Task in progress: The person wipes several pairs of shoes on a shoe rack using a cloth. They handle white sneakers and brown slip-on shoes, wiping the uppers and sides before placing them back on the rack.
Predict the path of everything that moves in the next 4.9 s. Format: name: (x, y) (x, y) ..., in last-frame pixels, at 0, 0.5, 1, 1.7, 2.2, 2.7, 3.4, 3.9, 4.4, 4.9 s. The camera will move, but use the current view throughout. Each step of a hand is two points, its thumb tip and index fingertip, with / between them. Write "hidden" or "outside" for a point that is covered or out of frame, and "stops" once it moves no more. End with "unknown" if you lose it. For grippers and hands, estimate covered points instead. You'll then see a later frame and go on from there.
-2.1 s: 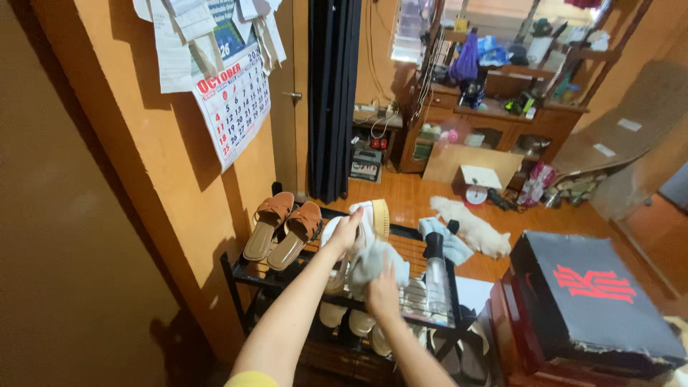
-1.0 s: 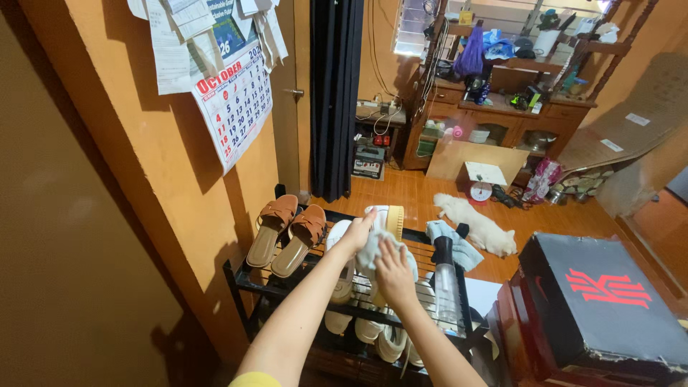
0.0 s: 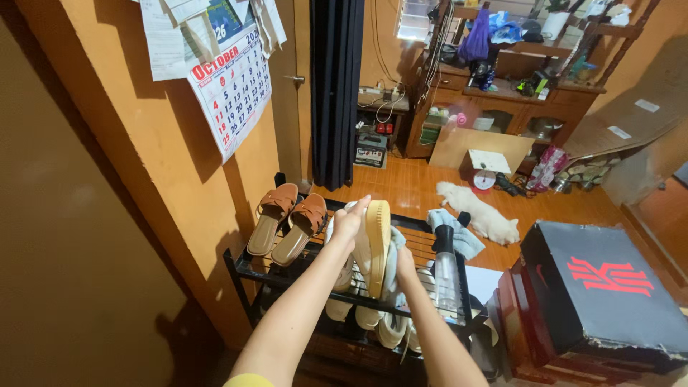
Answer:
light blue cloth: (393, 263) (387, 217) (393, 215) (397, 271) (391, 257) (403, 267) (401, 275) (405, 235) (417, 206) (430, 224)
white sneaker with tan sole: (373, 246) (375, 251) (377, 253) (381, 235) (366, 224) (375, 235) (357, 238) (382, 232) (393, 234) (389, 251)
left hand: (368, 198)/(370, 203) (376, 205)/(380, 211) (381, 202)/(392, 214) (377, 195)/(377, 207) (385, 227)/(378, 235) (367, 272)/(369, 268) (388, 252)/(379, 255) (361, 222)/(382, 228) (362, 230)/(383, 241) (378, 252)/(390, 246)
right hand: (395, 238)/(384, 241) (383, 194)/(376, 195) (390, 233)/(391, 225) (370, 296)/(372, 287) (381, 270)/(389, 247) (392, 290)/(400, 266) (388, 296)/(394, 274) (380, 257)/(379, 233) (430, 217)/(431, 203) (422, 235)/(427, 221)

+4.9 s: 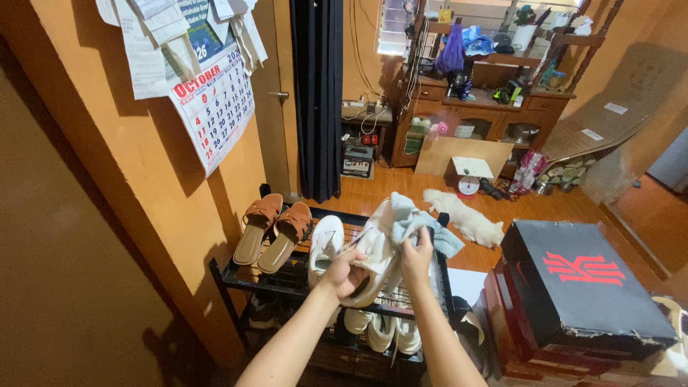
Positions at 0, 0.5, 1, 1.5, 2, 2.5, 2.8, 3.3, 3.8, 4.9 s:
light blue cloth: (411, 223) (417, 213) (387, 231) (396, 201) (381, 287) (394, 210) (374, 276) (377, 201) (375, 286) (376, 334)
white sneaker with tan sole: (373, 249) (380, 245) (360, 240) (367, 255) (360, 225) (370, 245) (353, 223) (369, 254) (361, 226) (383, 251)
left hand: (362, 251)/(374, 245) (365, 251)/(373, 244) (359, 234)/(371, 230) (365, 239)/(377, 236) (349, 223)/(356, 218) (368, 237)/(372, 225) (349, 226)/(355, 217) (378, 248)/(385, 233) (356, 216)/(364, 205) (394, 278)/(396, 263)
right hand: (403, 233)/(408, 220) (411, 227)/(425, 208) (378, 265)/(378, 247) (385, 209)/(387, 209) (357, 277)/(363, 268) (383, 218)/(392, 194) (359, 289)/(361, 260) (375, 189)/(374, 186) (370, 238)/(353, 242) (396, 307)/(384, 310)

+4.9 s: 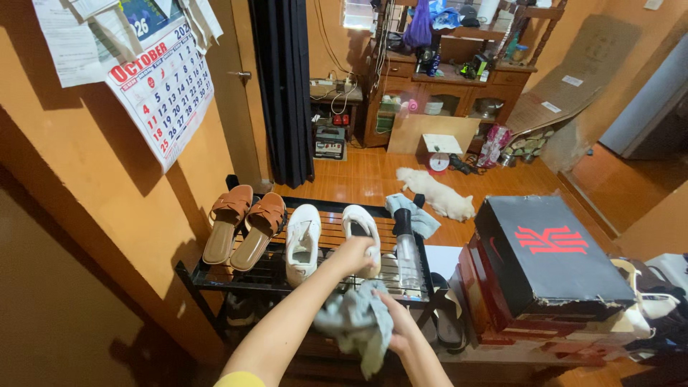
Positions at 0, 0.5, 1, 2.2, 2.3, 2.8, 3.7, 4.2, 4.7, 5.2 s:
light blue cloth: (358, 320) (373, 326) (369, 263) (366, 232) (372, 232) (390, 224) (337, 203) (339, 201) (342, 216) (325, 223)
white sneaker with tan sole: (361, 238) (361, 241) (359, 257) stops
left hand: (374, 263)/(374, 247) (356, 231)/(360, 219) (351, 235)/(351, 227) (312, 213)/(336, 224) (309, 211)/(327, 215) (322, 229)/(339, 247) (263, 177)/(265, 165) (262, 181)/(258, 180) (293, 185)/(302, 176) (318, 195)/(333, 178)
right hand: (377, 292)/(365, 295) (387, 285)/(375, 285) (390, 221)/(377, 223) (394, 200)/(381, 195) (403, 194)/(385, 191) (420, 182)/(394, 176) (403, 182)/(403, 168) (409, 178)/(414, 176) (387, 181)/(381, 180) (342, 218)/(340, 203)

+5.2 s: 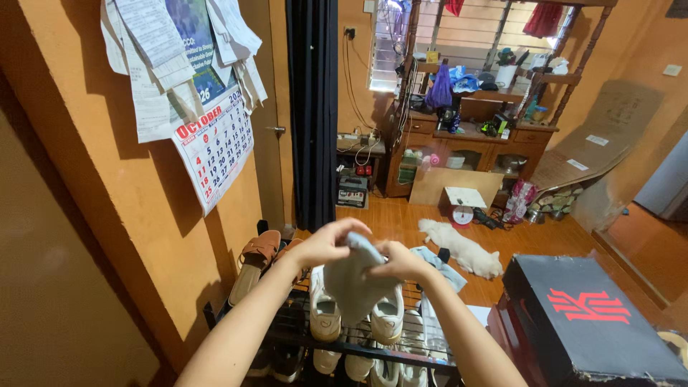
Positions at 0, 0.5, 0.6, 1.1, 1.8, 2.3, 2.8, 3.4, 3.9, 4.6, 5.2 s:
light blue cloth: (355, 277) (389, 255) (385, 262) (380, 267) (385, 276) (351, 272) (358, 246) (336, 284) (347, 267) (340, 286) (370, 232)
white sneaker with tan sole: (324, 304) (328, 287) (328, 288) (327, 282) (342, 283) (364, 252) (356, 307) (361, 263) (353, 273) (341, 270) (355, 295)
left hand: (349, 249)/(364, 233) (340, 307)/(341, 300) (348, 293)/(346, 285) (329, 271)/(327, 271) (358, 297)/(348, 287) (347, 267)/(363, 265) (349, 272)/(365, 268) (338, 259)/(357, 259) (338, 254)/(358, 255) (318, 252)/(349, 251) (357, 276)/(365, 267)
right hand: (371, 273)/(369, 257) (407, 241)/(396, 244) (408, 246)/(393, 246) (397, 258)/(386, 254) (395, 268)/(387, 266) (345, 290)/(348, 272) (364, 262)/(364, 246) (344, 304)/(339, 269) (351, 297)/(343, 272) (345, 312)/(349, 273) (367, 268)/(371, 236)

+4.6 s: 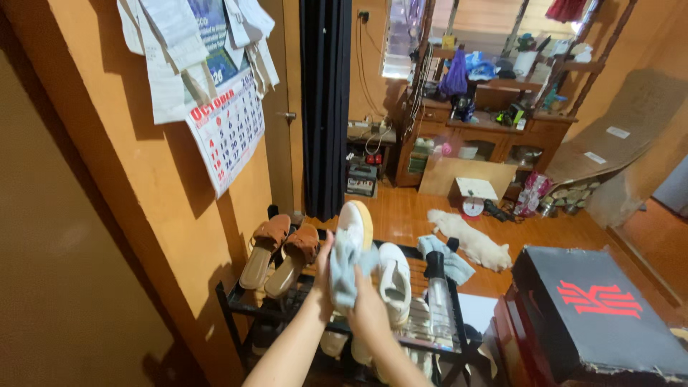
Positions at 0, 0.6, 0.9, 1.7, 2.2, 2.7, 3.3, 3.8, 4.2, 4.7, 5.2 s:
light blue cloth: (348, 269) (379, 217) (350, 267) (350, 265) (343, 227) (361, 276) (367, 241) (356, 207) (350, 259) (344, 243) (340, 257)
white sneaker with tan sole: (353, 249) (365, 273) (361, 262) (348, 249) (348, 249) (336, 228) (360, 246) (362, 276) (352, 255) (358, 285) (360, 278)
left hand: (327, 235)/(358, 236) (365, 260)/(373, 251) (350, 260)/(361, 253) (342, 255)/(347, 245) (328, 222)/(336, 219) (322, 215)/(325, 210) (354, 214)/(368, 221) (348, 216)/(354, 228) (342, 213)/(358, 229) (348, 227)/(357, 232) (344, 229)/(356, 233)
right hand: (352, 294)/(357, 257) (375, 252)/(380, 221) (366, 300)/(361, 260) (366, 292)/(363, 271) (349, 247)/(353, 217) (366, 291)/(364, 276) (355, 249)/(357, 232) (354, 227)/(366, 200) (358, 291)/(352, 263) (347, 259)/(353, 230) (352, 274)/(351, 250)

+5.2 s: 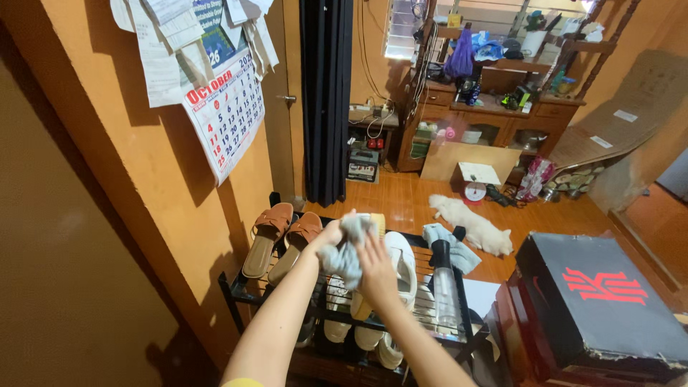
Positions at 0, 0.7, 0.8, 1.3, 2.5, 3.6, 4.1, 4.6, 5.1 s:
light blue cloth: (346, 249) (367, 213) (352, 224) (354, 291) (370, 239) (356, 308) (354, 304) (358, 252) (349, 280)
white sneaker with tan sole: (365, 269) (364, 271) (365, 274) (365, 249) (366, 277) (325, 262) (321, 272) (314, 266) (320, 264)
left hand: (349, 219)/(361, 223) (356, 213)/(369, 216) (354, 214)/(370, 210) (350, 214)/(359, 231) (359, 214)/(371, 230) (333, 296)/(339, 291) (328, 299)/(330, 296) (334, 271)/(333, 261) (334, 255)/(341, 250)
right hand: (359, 267)/(358, 242) (375, 221)/(375, 195) (375, 232)/(370, 206) (362, 308)/(356, 292) (380, 251)/(383, 218) (365, 320)/(369, 284) (369, 318)/(366, 276) (385, 280)/(356, 244) (360, 273)/(346, 249)

